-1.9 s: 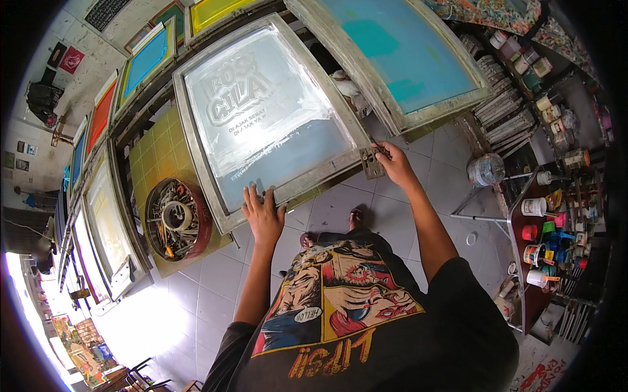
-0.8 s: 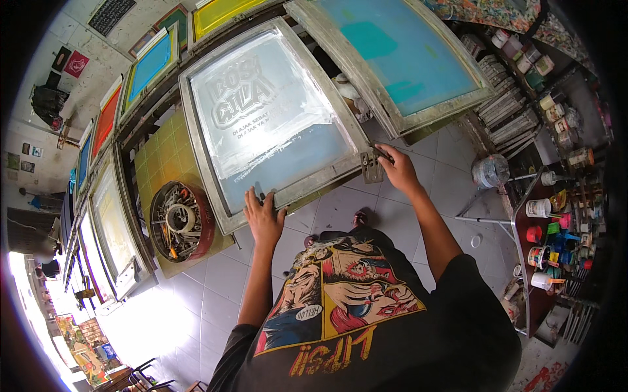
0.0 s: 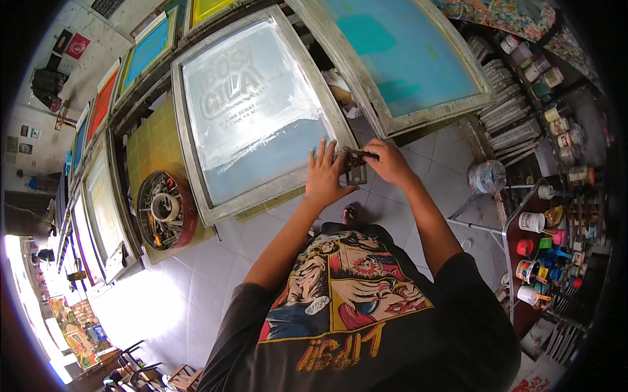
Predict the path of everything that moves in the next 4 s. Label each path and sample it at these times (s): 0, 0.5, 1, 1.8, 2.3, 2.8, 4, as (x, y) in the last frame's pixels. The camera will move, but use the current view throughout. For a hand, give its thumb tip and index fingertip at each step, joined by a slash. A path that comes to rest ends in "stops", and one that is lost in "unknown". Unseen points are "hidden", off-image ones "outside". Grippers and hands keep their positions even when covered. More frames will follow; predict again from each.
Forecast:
small dark wrench: (368, 154) (373, 152) (368, 146) (369, 150) (363, 154) (364, 156) (356, 143)
right hand: (367, 159)/(364, 152) (366, 158)/(365, 151) (361, 151)/(361, 150) (364, 154)/(364, 152) (364, 159)/(364, 153) (362, 162)/(364, 152) (354, 149)/(355, 141)

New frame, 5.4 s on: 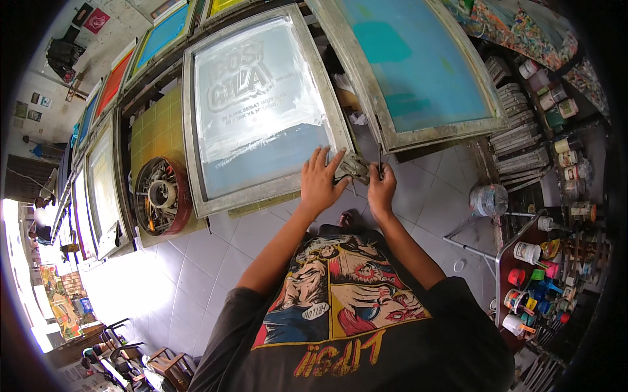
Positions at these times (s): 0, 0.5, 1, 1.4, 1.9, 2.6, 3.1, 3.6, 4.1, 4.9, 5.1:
metal clamp bracket: (354, 169) (356, 170) (359, 168) (361, 169) (361, 174) (363, 175) (367, 170) (300, 194) (163, 200) hidden hidden
small dark wrench: (380, 167) (378, 170) (380, 173) (384, 174) (380, 182) (378, 183) (356, 183) (327, 183) (328, 190) (351, 212) (344, 218)
left hand: (347, 179)/(344, 151) (346, 178)/(358, 155) (349, 179)/(353, 153) (350, 180)/(354, 152) (347, 175)/(350, 153) (348, 169)/(350, 153) (346, 166)/(333, 141) (290, 197)/(294, 193) (165, 203)/(163, 195) (276, 231)/(271, 207) (317, 240)/(318, 211)
right hand: (373, 166)/(372, 167) (371, 175)/(372, 171) (368, 178)/(370, 181) (372, 175)/(373, 181) (367, 185)/(370, 191) (367, 186)/(366, 188) (369, 182)/(370, 183) (318, 200)/(321, 198) (323, 202)/(321, 201) (350, 215)/(340, 216) (346, 228)/(339, 231)

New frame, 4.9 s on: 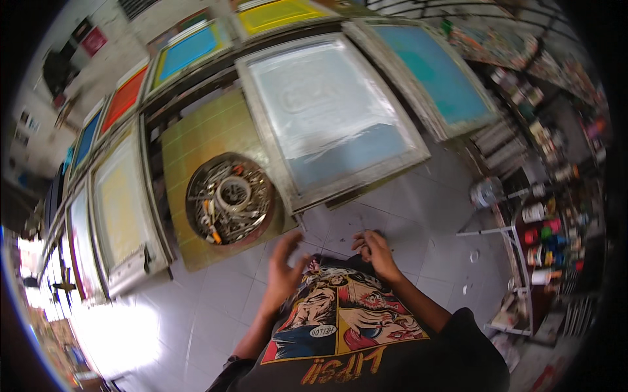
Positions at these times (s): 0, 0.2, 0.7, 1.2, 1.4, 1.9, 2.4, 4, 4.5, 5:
small dark wrench: (365, 233) (359, 240) (406, 251) (434, 249) (440, 243) (440, 214) (439, 208) (441, 189) (445, 167) (439, 172)
small metal bolt: hidden hidden hidden hidden hidden hidden hidden (360, 89) (277, 99) (278, 123)
left hand: (307, 257)/(299, 236) (342, 260)/(338, 236) (337, 243)/(328, 225) (345, 249)/(335, 235) (330, 228)/(320, 218) (376, 107)/(370, 104) (379, 104)/(377, 103) (359, 88)/(357, 91) (274, 98)/(272, 101) (273, 124)/(275, 127)
right hand: (365, 235)/(355, 239) (363, 247)/(356, 251) (408, 252)/(399, 254) (432, 249)/(430, 253) (436, 244)/(436, 249) (435, 216)/(435, 221) (435, 209)/(434, 214) (436, 190)/(437, 194) (441, 168)/(441, 171) (436, 177)/(436, 180)

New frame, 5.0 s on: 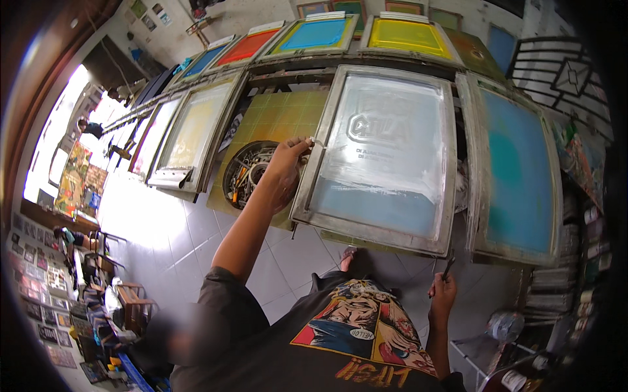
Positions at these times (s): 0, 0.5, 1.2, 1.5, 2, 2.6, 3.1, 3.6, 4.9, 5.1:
small dark wrench: (446, 273) (414, 343) (276, 389) outside outside outside outside outside outside outside
small metal bolt: (315, 141) (396, 190) (404, 385) outside outside outside hidden hidden hidden hidden
left hand: (309, 140)/(313, 143) (390, 181)/(393, 184) (407, 383)/(407, 382) outside outside outside outside outside outside outside
right hand: (438, 275)/(437, 279) (408, 343)/(402, 344) (278, 386)/(275, 382) outside outside outside outside outside outside outside

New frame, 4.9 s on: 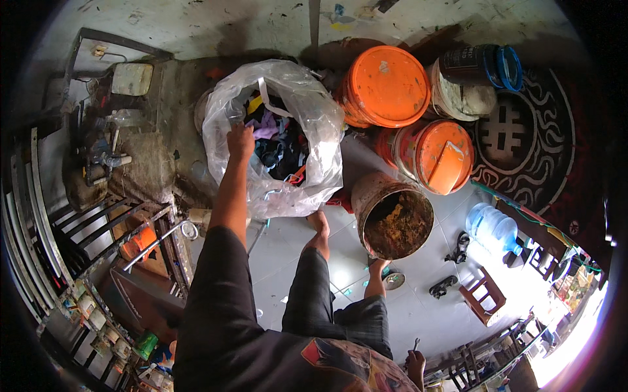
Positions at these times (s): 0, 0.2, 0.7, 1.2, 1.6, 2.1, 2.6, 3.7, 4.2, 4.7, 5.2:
small dark wrench: (415, 348) (417, 335) (403, 288) (416, 368) hidden hidden hidden (395, 371) (452, 348) (469, 313) (392, 348)
purple rag: (265, 128) (262, 124) (352, 269) (402, 367) (384, 378) outside outside (400, 370) (434, 354) (437, 353) hidden
left hand: (253, 133)/(251, 132) (260, 131)/(253, 127) (329, 287)/(329, 284) (405, 371)/(409, 362) outside/(394, 383) outside outside (396, 358)/(402, 354) (433, 345)/(431, 339) (405, 370)/(414, 354) (329, 382)/(332, 376)
right hand: (411, 352)/(409, 357) (413, 340)/(410, 345) (390, 303)/(398, 273) (410, 375)/(404, 371) (393, 373)/(384, 371) outside outside (401, 374)/(403, 369) (442, 354)/(455, 342) (462, 322)/(462, 310) (386, 357)/(386, 341)

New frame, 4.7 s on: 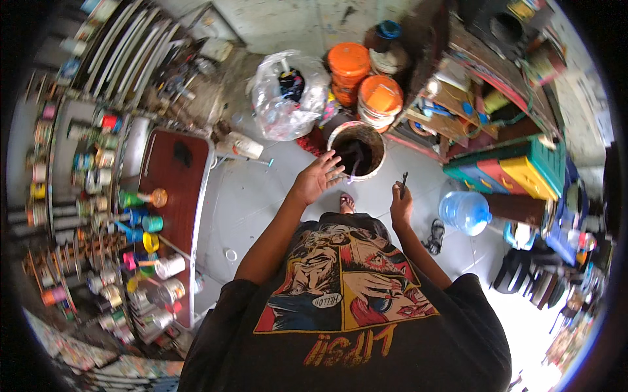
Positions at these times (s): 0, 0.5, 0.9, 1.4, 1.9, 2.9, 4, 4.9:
small dark wrench: (403, 184) (324, 180) (285, 231) (253, 303) (227, 335) outside outside outside
small metal bolt: hidden hidden hidden (326, 339) hidden hidden hidden outside
left hand: (323, 159)/(334, 156) (264, 263)/(269, 263) (311, 343)/(314, 340) (325, 338)/(331, 338) (317, 374)/(320, 371) outside outside outside
right hand: (395, 187)/(397, 185) (316, 180)/(321, 179) (285, 237)/(288, 235) (253, 305)/(260, 302) (228, 336)/(231, 333) outside outside outside

